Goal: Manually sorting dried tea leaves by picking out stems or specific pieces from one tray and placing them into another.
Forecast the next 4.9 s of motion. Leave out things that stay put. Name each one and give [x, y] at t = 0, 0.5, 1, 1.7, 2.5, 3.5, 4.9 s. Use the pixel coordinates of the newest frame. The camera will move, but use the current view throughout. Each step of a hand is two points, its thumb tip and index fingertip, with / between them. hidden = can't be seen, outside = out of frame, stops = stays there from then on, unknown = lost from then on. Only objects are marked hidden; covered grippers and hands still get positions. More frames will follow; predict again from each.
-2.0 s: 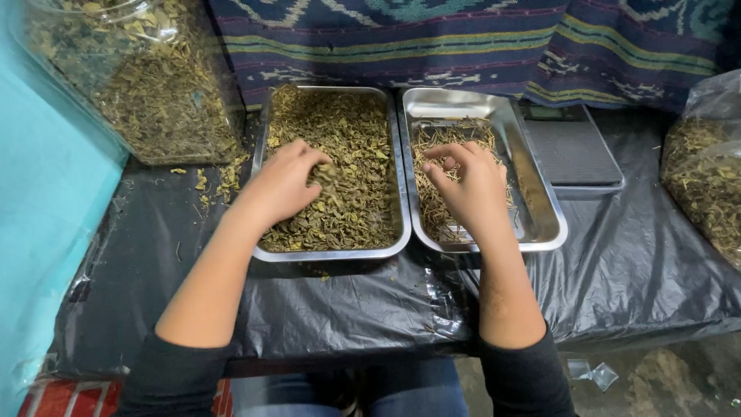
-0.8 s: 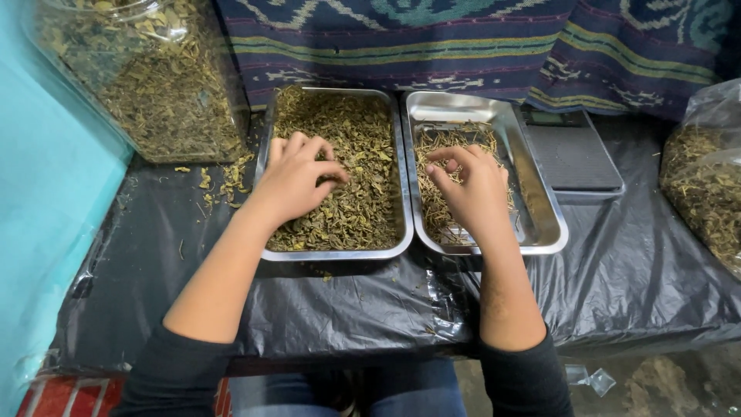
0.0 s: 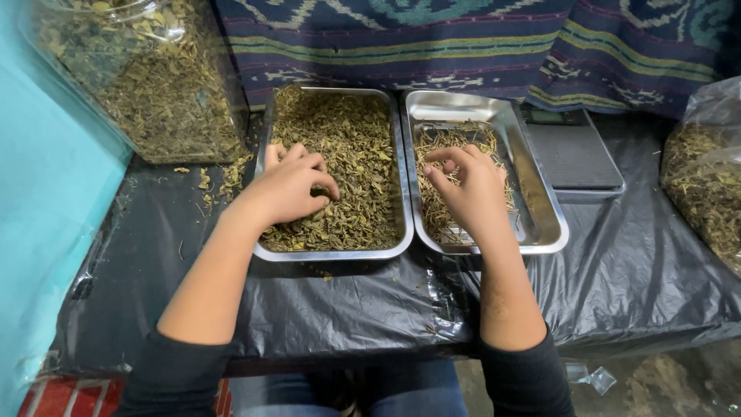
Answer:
left hand: [326, 198]/[332, 197] [343, 193]/[347, 189] [348, 172]/[348, 173] [333, 163]/[338, 162] [348, 167]/[349, 166] [324, 142]/[328, 126] [367, 157]/[367, 137]
right hand: [428, 174]/[428, 163] [426, 174]/[425, 164] [428, 174]/[429, 163] [428, 174]/[428, 164] [425, 177]/[423, 165] [451, 163]/[447, 160] [443, 160]/[439, 150]

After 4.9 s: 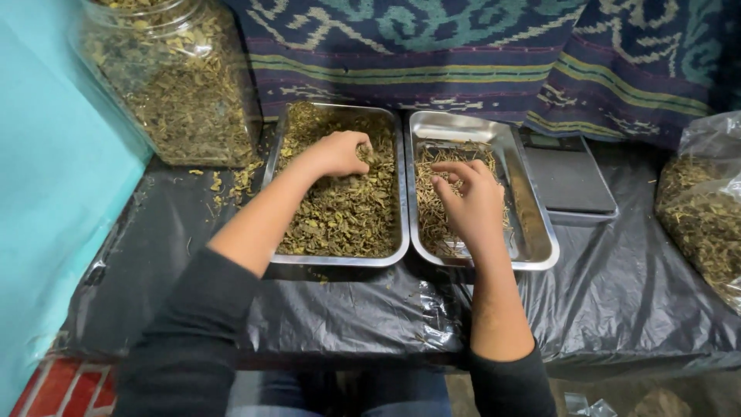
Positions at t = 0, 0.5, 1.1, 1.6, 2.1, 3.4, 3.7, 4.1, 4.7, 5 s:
small dried tea stem: hidden hidden hidden hidden [372, 196] [360, 205] hidden hidden hidden hidden
left hand: [366, 173]/[367, 155] [323, 225]/[328, 210] [334, 193]/[346, 187] [347, 185]/[348, 189] [361, 193]/[368, 196] [354, 206]/[355, 205] [337, 235]/[347, 221] [347, 194]/[352, 184] [352, 231]/[364, 222] [357, 232]/[352, 229]
right hand: [434, 181]/[432, 170] [432, 183]/[430, 173] [427, 185]/[425, 174] [424, 186]/[421, 175] [375, 198]/[375, 200] [365, 211]/[367, 206] [437, 186]/[460, 164] [430, 183]/[456, 150] [428, 184]/[450, 153] [425, 187]/[446, 155]

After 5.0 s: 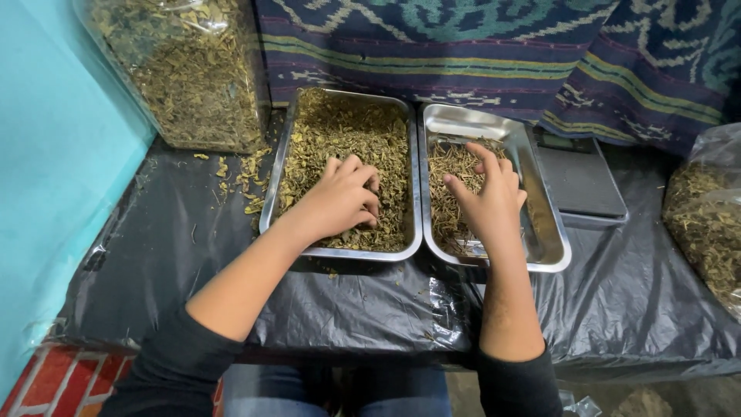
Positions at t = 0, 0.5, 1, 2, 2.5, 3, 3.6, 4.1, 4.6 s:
small dried tea stem: hidden [387, 206] [419, 185] hidden hidden hidden hidden hidden hidden
left hand: [372, 222]/[367, 219] [385, 204]/[375, 205] [383, 210]/[381, 205] [360, 177]/[373, 175] [368, 191]/[365, 190] [380, 181]/[376, 184] [386, 197]/[378, 193] [302, 149]/[316, 142] [336, 179]/[339, 181]
right hand: [445, 180]/[469, 148] [393, 211]/[395, 207] [421, 189]/[422, 185] [462, 176]/[466, 160] [449, 178]/[454, 163] [431, 182]/[432, 167] [391, 201]/[389, 189] [482, 175]/[493, 166] [463, 175]/[473, 160]

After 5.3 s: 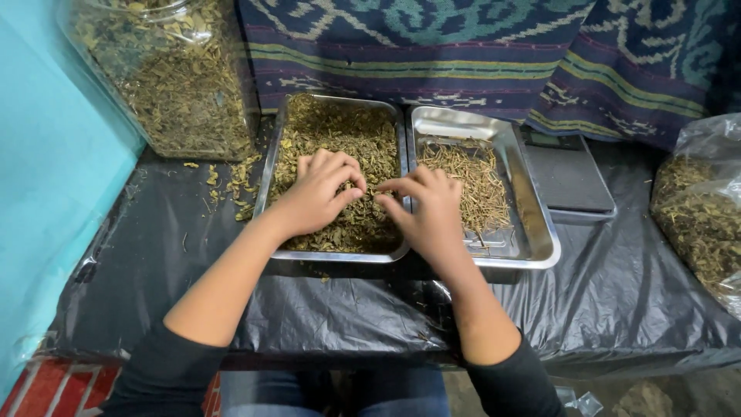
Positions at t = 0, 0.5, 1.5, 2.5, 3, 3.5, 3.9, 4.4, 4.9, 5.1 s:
small dried tea stem: [368, 192] [404, 181] hidden hidden hidden hidden hidden hidden hidden hidden
small dried tea stem: hidden hidden hidden hidden hidden [369, 211] [375, 212] [458, 177] hidden hidden
left hand: [361, 187]/[357, 190] [320, 156]/[323, 158] [298, 173]/[304, 166] [356, 204]/[348, 208] [358, 220]/[349, 218] [364, 209]/[360, 213] [371, 213]/[363, 216] [335, 217]/[342, 213] [331, 189]/[334, 188] [334, 216]/[340, 205]
right hand: [379, 201]/[381, 192] [406, 184]/[408, 184] [458, 174]/[472, 146] [455, 174]/[464, 150] [436, 176]/[442, 159] [419, 180]/[418, 166] [378, 216]/[378, 208] [457, 183]/[465, 177] [447, 180]/[457, 163] [440, 183]/[450, 164]

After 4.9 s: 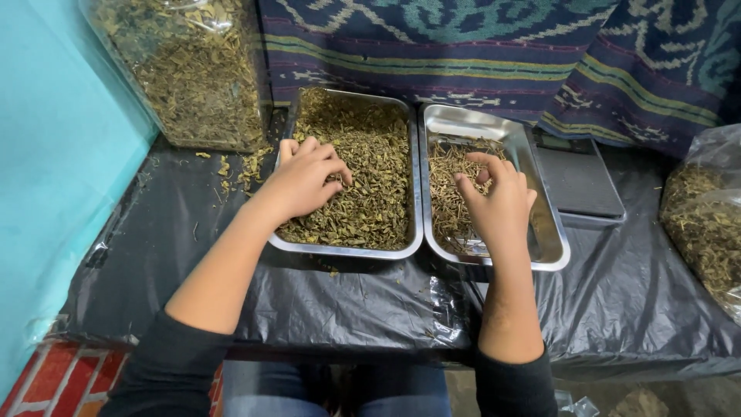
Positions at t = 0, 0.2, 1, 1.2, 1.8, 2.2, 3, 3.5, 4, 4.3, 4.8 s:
left hand: [341, 184]/[344, 184] [343, 211]/[350, 201] [326, 193]/[323, 194] [334, 186]/[333, 188] [320, 174]/[327, 168] [343, 183]/[352, 179] [292, 184]/[306, 188] [309, 192]/[312, 193] [323, 182]/[320, 180] [320, 153]/[324, 152] [302, 173]/[310, 157]
right hand: [458, 179]/[468, 161] [451, 181]/[461, 162] [449, 182]/[457, 164] [448, 182]/[454, 164] [446, 182]/[453, 164] [442, 184]/[448, 168] [440, 186]/[442, 173] [439, 187]/[441, 173] [438, 188]/[438, 175] stops

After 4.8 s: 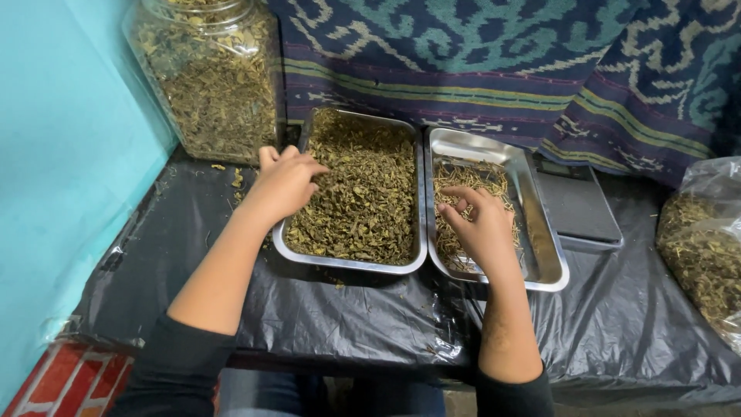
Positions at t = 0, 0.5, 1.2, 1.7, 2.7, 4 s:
small dried tea stem: hidden hidden [349, 200] [359, 190] [410, 204] hidden
left hand: [314, 187]/[323, 172] [300, 154]/[320, 145] [347, 193]/[343, 196] [358, 177]/[359, 198] [373, 173]/[380, 185] [374, 210]/[375, 212]
right hand: [441, 209]/[442, 195] [442, 208]/[444, 195] [441, 210]/[440, 197] [427, 211]/[426, 195] [408, 208]/[407, 205] [428, 201]/[428, 187]

